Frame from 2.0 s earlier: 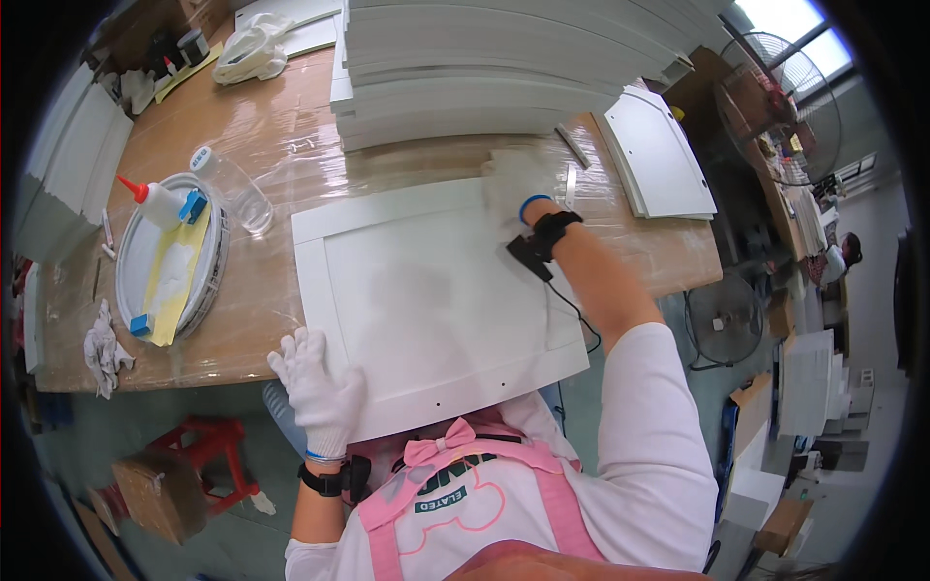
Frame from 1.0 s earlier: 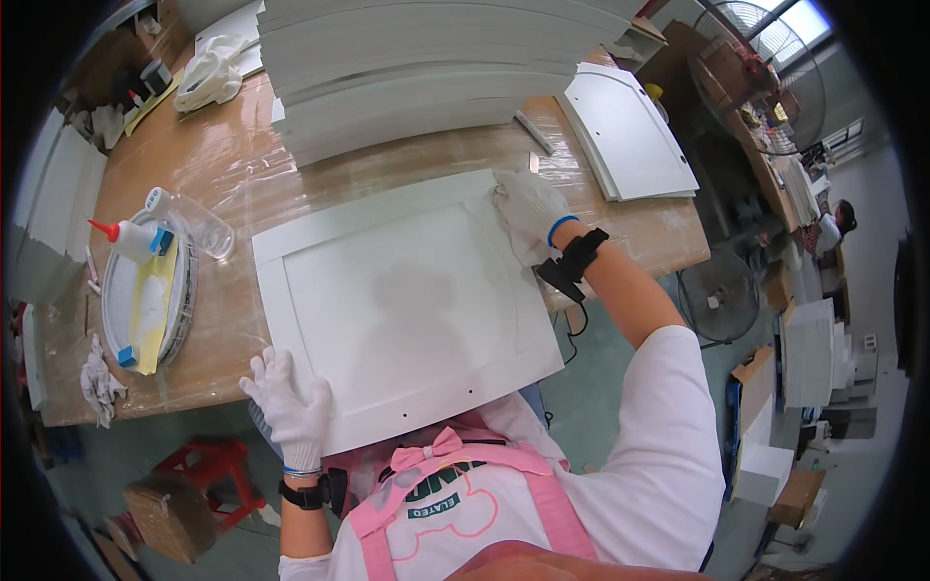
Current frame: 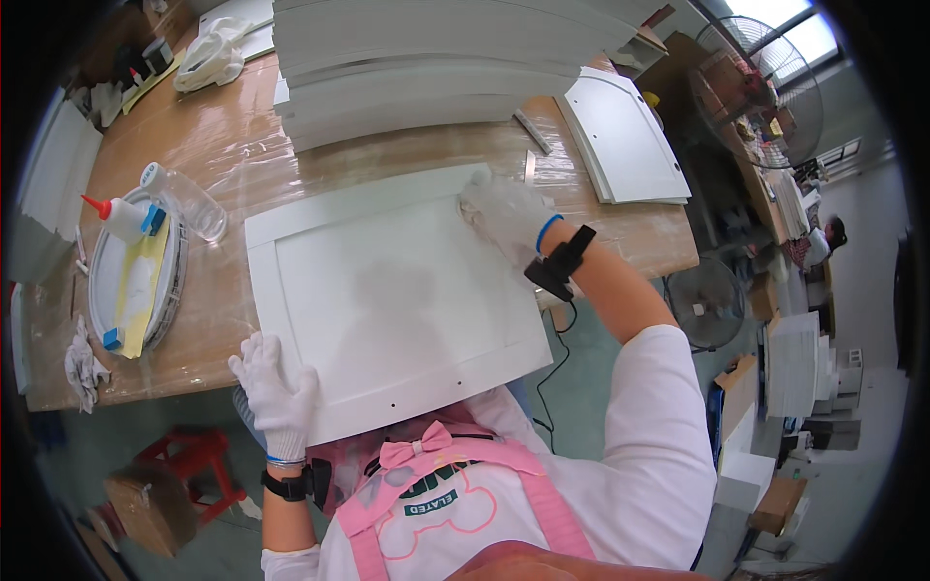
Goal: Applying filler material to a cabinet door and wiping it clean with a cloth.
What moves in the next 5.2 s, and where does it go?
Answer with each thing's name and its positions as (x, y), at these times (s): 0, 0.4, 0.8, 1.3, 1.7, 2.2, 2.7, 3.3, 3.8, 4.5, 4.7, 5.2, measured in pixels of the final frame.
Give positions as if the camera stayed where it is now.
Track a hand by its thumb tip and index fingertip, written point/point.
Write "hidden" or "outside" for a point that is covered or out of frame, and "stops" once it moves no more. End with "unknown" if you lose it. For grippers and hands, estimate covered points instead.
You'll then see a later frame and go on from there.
white cabinet door: (395, 295) (395, 295) (395, 295) (395, 295) (400, 301) (403, 299) (408, 289) (406, 284) (406, 280) (405, 280) (406, 279) (399, 286)
white wiping cloth: (487, 211) (481, 200) (479, 206) (494, 229) (544, 297) (495, 264) (534, 319) (474, 345) (428, 361) (411, 366) (345, 401) (453, 307)
left hand: (297, 372)/(270, 337) (299, 376)/(272, 338) (296, 374)/(272, 337) (296, 368)/(268, 332) (293, 366)/(263, 331) (289, 393)/(298, 382) (309, 388)/(326, 373) (317, 394)/(350, 378) (329, 397)/(354, 382) (328, 396)/(354, 379) (309, 393)/(338, 378) (283, 410)/(346, 386)
right hand: (479, 215)/(477, 206) (469, 198)/(472, 192) (473, 200)/(479, 195) (491, 233)/(490, 227) (534, 286)/(522, 272) (494, 278)/(482, 259) (538, 309)/(532, 289) (456, 351)/(457, 343) (415, 359)/(421, 353) (408, 377)/(412, 367) (367, 403)/(357, 393) (453, 284)/(451, 253)

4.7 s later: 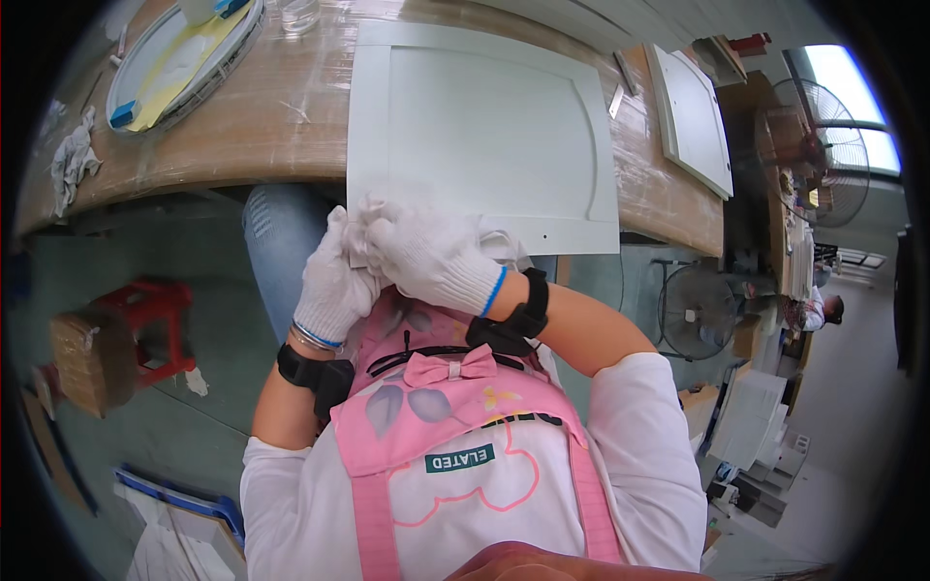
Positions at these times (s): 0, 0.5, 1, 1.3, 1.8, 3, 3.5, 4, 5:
white cabinet door: (480, 135) (474, 137) (478, 139) (491, 139) (486, 142) (482, 140) (481, 141) (484, 146) (577, 72)
white wiping cloth: (375, 232) (528, 168) (463, 288) (453, 221) (623, 283) (563, 158) (558, 159) (564, 157) (642, 186)
left hand: (334, 213)/(376, 204) (298, 222)/(383, 215) (310, 217)/(375, 209) (352, 236)/(373, 227) (324, 235)/(338, 229) (390, 235)/(372, 240) (382, 238)/(366, 242) (378, 233)/(365, 228) (289, 62)/(292, 38)
right hand: (400, 242)/(392, 228) (541, 145)/(544, 120) (495, 294)/(464, 293) (425, 251)/(396, 237) (653, 257)/(649, 247) (574, 137)/(581, 114) (574, 134)/(576, 124) (575, 144)/(576, 131) (692, 183)/(695, 153)

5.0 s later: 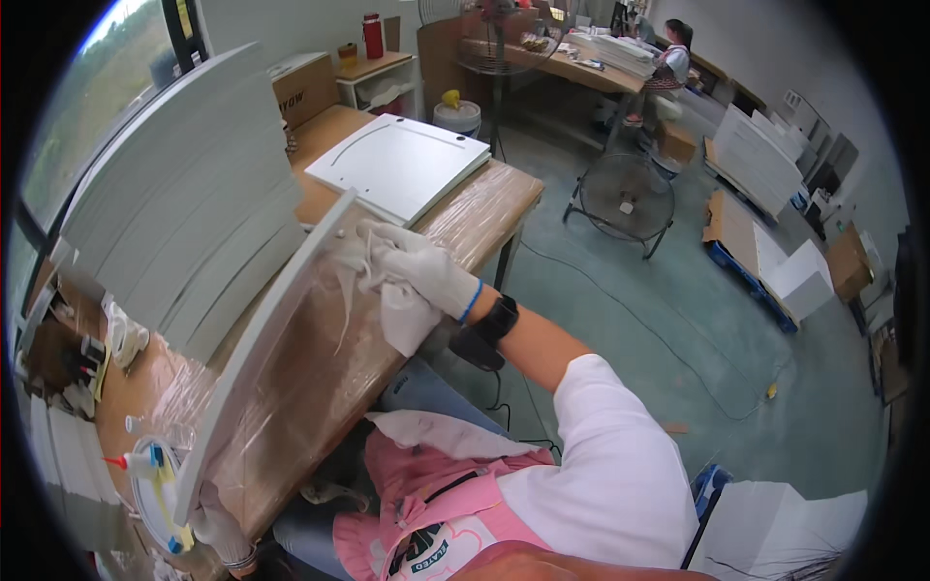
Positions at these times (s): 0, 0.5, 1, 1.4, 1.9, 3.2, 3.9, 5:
white cabinet door: (262, 346) (226, 332) (295, 395) (307, 398) stops
white wiping cloth: (389, 298) (313, 274) (395, 318) (380, 287) (309, 411) (320, 434) stops
small flat metal scraper blade: (330, 273) (330, 273) (330, 273) (330, 273) (330, 273) hidden (255, 358) (234, 393)
left hand: (203, 480)/(193, 467) (209, 480)/(201, 469) (250, 471)/(248, 464) (259, 496)/(251, 490) (313, 502)/(320, 492) (294, 439)/(275, 417) (279, 459)/(244, 439) (284, 458)/(250, 438)
right hand: (382, 267)/(368, 239) (291, 234)/(278, 232) (354, 279)/(351, 291) (355, 260)/(355, 271) (270, 372)/(276, 358) (303, 282)/(307, 274) (274, 348)/(274, 342) (254, 384)/(258, 380)

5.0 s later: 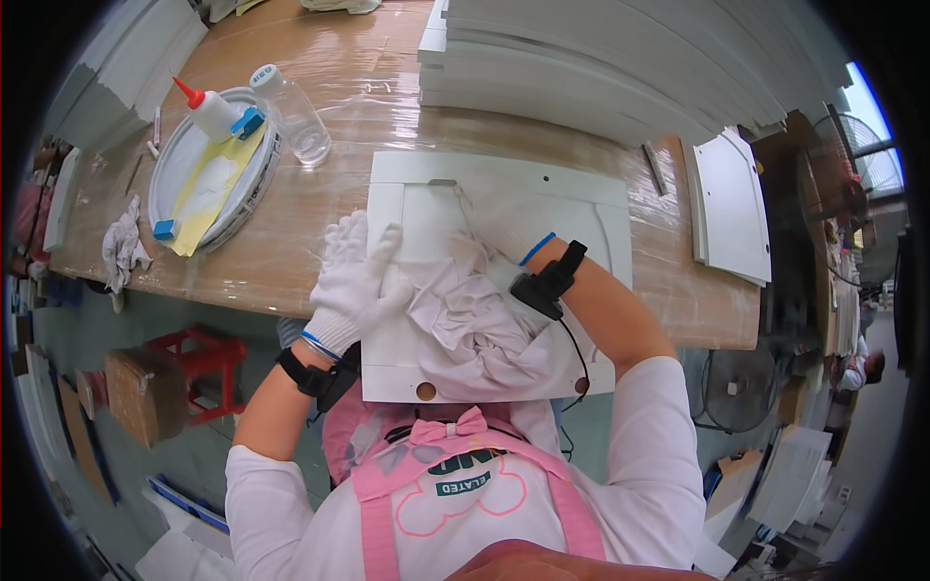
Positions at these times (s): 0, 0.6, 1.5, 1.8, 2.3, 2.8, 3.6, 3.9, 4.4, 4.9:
small flat metal scraper blade: (443, 183) (423, 182) (427, 183) (427, 184) (415, 184) (489, 187) (420, 177) (433, 185) (581, 246) (675, 282)
right hand: (462, 192)/(467, 189) (448, 194)/(454, 190) (448, 192)/(457, 189) (448, 193)/(457, 189) (449, 197)/(454, 194) (513, 206)/(503, 200) (457, 199)/(455, 191) (468, 196)/(474, 196) (588, 256)/(582, 259) (663, 284)/(658, 284)

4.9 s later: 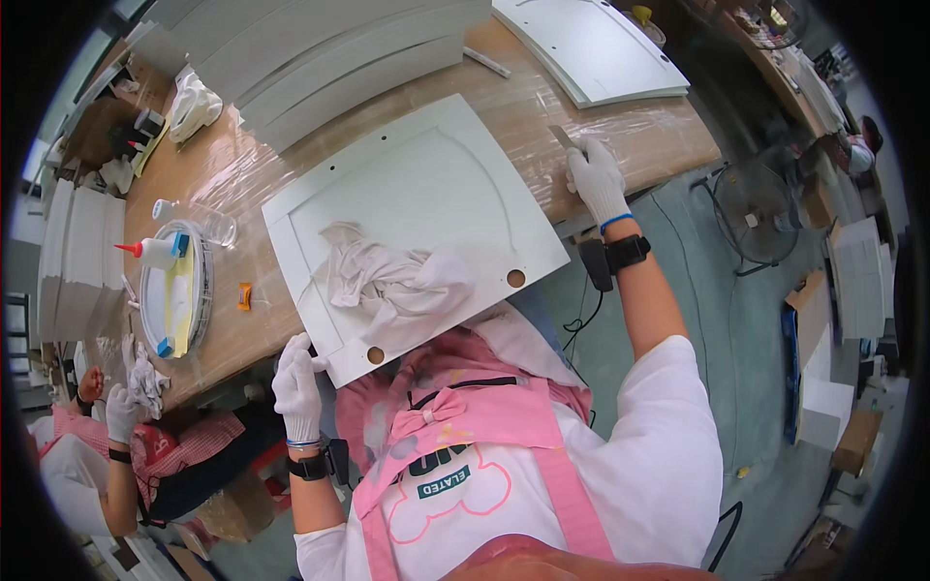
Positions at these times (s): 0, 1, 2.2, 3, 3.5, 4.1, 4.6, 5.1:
white cabinet door: (411, 232) (409, 236) (406, 233) (408, 233) (412, 232) (402, 232) (397, 226) (389, 233)
small flat metal scraper blade: (562, 138) (515, 212) (515, 232) (514, 211) (505, 198) (500, 188) (509, 179) (514, 167)
left hand: (299, 355)/(312, 346) (324, 349)/(317, 342) (324, 336)/(328, 339) (322, 339)/(326, 343) (327, 338)/(330, 343) (325, 346)/(342, 348) (334, 356)/(357, 360) (344, 371)/(359, 367)
right hand: (566, 150)/(564, 153) (537, 211)/(532, 202) (550, 247)/(519, 232) (543, 222)/(518, 210) (532, 205)/(509, 193) (522, 197)/(506, 182) (529, 188)/(510, 172) (532, 177)/(517, 163)

